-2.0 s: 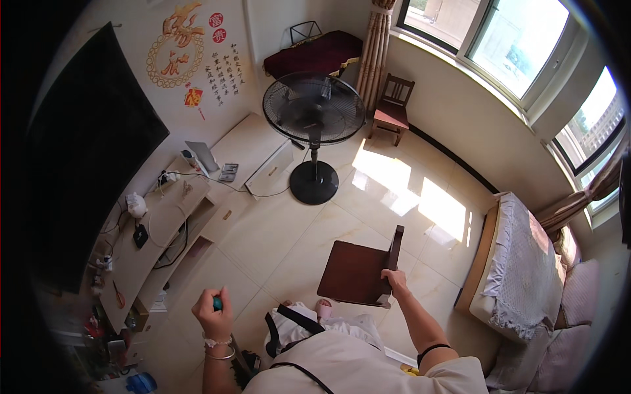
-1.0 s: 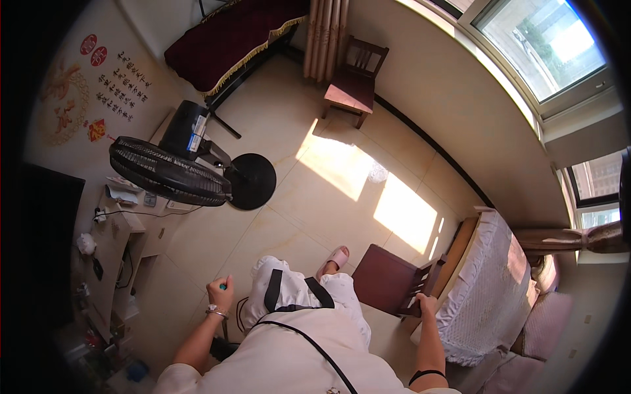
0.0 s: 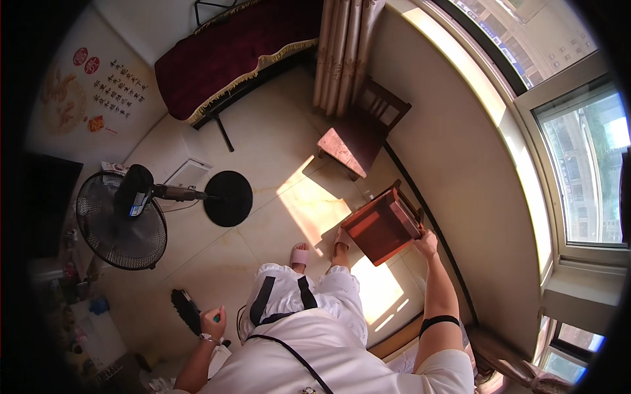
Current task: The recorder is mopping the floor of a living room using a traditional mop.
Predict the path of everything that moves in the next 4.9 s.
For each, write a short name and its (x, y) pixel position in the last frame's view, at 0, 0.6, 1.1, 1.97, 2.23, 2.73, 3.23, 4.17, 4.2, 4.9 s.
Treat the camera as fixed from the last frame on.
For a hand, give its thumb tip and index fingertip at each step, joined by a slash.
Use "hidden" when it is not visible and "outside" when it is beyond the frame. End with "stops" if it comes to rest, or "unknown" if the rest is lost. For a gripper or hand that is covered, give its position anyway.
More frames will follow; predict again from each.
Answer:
small dark wooden chair: (385, 225) (389, 193) stops
black mop with metal and green handle: (200, 316) (244, 293) (240, 277) (230, 276) (215, 307) (199, 352) (177, 373) (136, 371) (137, 371) (127, 343)
left hand: (222, 311)/(218, 320) (268, 309)/(266, 318) (271, 301)/(270, 309) (274, 288)/(274, 297) (267, 298)/(269, 309) (265, 337)/(262, 342) (210, 384)/(212, 387) (147, 386)/(146, 382) (146, 384)/(145, 380) (134, 342)/(142, 337)
right hand: (416, 241)/(417, 233) (423, 187)/(426, 181) (402, 121)/(406, 114) (419, 166)/(429, 168) (399, 182)/(411, 180) (229, 335)/(237, 343) (205, 368)/(208, 363) (159, 373)/(157, 369) (158, 372)/(156, 369) (130, 338)/(131, 338)

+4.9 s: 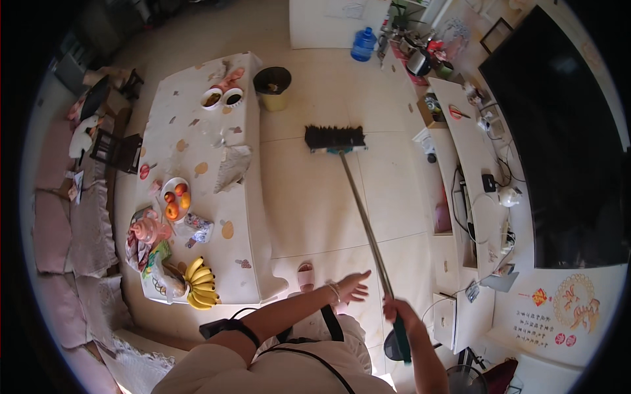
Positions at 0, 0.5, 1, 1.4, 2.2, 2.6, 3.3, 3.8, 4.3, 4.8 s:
black mop with metal and green handle: (367, 227) (369, 277) (414, 209) (417, 226) (415, 248) (430, 172) (399, 143) (408, 127) (412, 70) (411, 54)
white cabinet drawer: (430, 109) (430, 109) (430, 109) (430, 109) (430, 109) (430, 109) (430, 109) (430, 109) (434, 113) (424, 123)
left hand: (370, 272)/(365, 278) (377, 329)/(372, 335) (407, 220)/(405, 232) (407, 252)/(405, 259) (412, 301)/(409, 300) (436, 204)/(432, 207) (412, 192)/(409, 196) (424, 169)/(422, 173) (408, 71)/(408, 70) (409, 33)/(401, 37)
right hand: (387, 301)/(385, 302) (379, 370)/(381, 376) (411, 240)/(413, 252) (420, 297)/(420, 307) (395, 347)/(388, 346) (443, 224)/(451, 226) (429, 200)/(433, 202) (445, 171)/(449, 176) (441, 119)/(448, 115) (424, 127)/(423, 123)

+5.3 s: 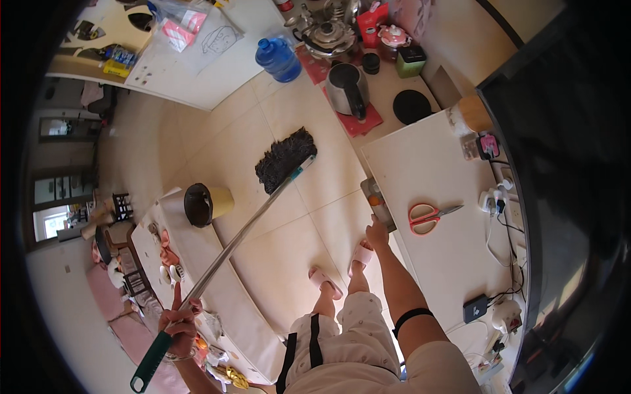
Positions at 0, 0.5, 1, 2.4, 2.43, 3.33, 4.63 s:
black mop with metal and green handle: (225, 254) (207, 250) (208, 264) (219, 247) (220, 248) (245, 332) (227, 327)
white cabinet drawer: (378, 205) (383, 206) (383, 214) (385, 187) stops
orange-handled scissors: (431, 216) (431, 216) (431, 216) (431, 173) (431, 168) (433, 152) (433, 152)
left hand: (171, 312)/(176, 284) (144, 305)/(152, 291) (149, 332)/(158, 318) (150, 320)/(163, 303) (153, 320)/(165, 303) outside/(249, 376) (234, 390)/(241, 392)
right hand: (371, 226)/(374, 216) (384, 234)/(388, 236) (387, 244)/(388, 246) (413, 179)/(422, 164) (415, 175)/(423, 160) (255, 308)/(260, 315) (249, 320)/(251, 320)

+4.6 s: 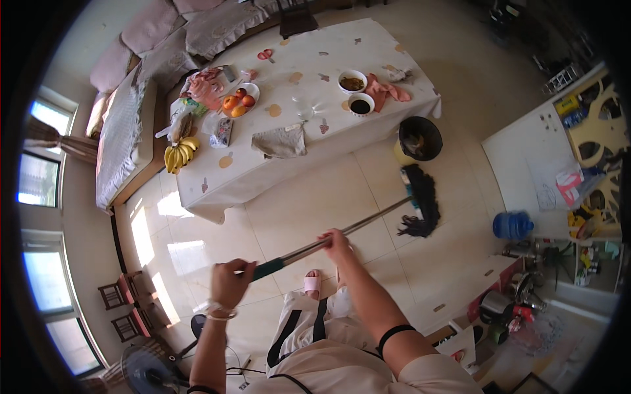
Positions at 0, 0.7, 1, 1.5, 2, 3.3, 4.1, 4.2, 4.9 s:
black mop with metal and green handle: (345, 230) (287, 281) (251, 270) (294, 190) (297, 211) (405, 214) (487, 209) (485, 209) (471, 193)
left hand: (252, 265)/(248, 272) (158, 384)/outside (160, 376)/outside (170, 231)/(161, 250) (200, 202)/(182, 218) (377, 223)/(369, 209) (328, 168)/(309, 168) (316, 150)/(292, 148) (313, 102)/(296, 94)
right hand: (326, 231)/(327, 233) (256, 304)/(257, 306) (226, 296)/(228, 297) (282, 197)/(282, 199) (319, 210)/(322, 211) (407, 215)/(409, 215) (508, 211)/(501, 218) (509, 214)/(501, 219) (515, 228)/(505, 228)

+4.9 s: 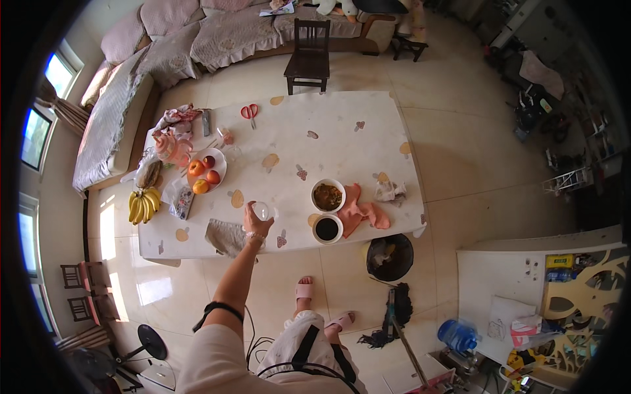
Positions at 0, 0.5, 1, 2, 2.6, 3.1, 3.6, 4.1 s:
black mop with metal and green handle: (407, 347) (421, 357) hidden hidden hidden (402, 333) (407, 355) (402, 363)
clear drinking glass: (260, 212) outside hidden hidden hidden hidden (279, 231) (276, 211)
left hand: (279, 216)/(263, 201) (397, 389)/(386, 381) unknown
right hand: (429, 392)/(420, 390) (446, 377)/(438, 375) (461, 370)/(454, 366) (462, 363)/(455, 356) (463, 356)/(457, 351) (439, 352)/(433, 349) (427, 372)/(424, 373) (407, 392)/(407, 393)

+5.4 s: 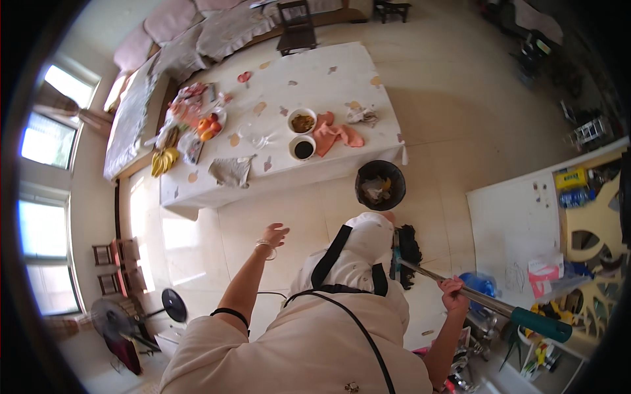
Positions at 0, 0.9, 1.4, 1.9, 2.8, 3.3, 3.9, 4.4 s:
black mop with metal and green handle: (458, 289) (474, 274) (441, 248) (259, 292) (349, 275) (268, 277) (331, 234) (381, 215)
left hand: (288, 230)/(283, 226) (293, 247)/(288, 243) (336, 253)/(345, 197) (141, 287)/(141, 293) (300, 329)/(295, 321) (163, 330)/(161, 339) (213, 281)/(210, 283) (302, 302)/(297, 303)
right hand: (458, 276)/(442, 279) (486, 267)/(464, 267) (430, 243)/(431, 249) (269, 286)/(267, 284) (361, 253)/(362, 257) (248, 277)/(250, 280) (309, 238)/(313, 239) (362, 225)/(364, 228)

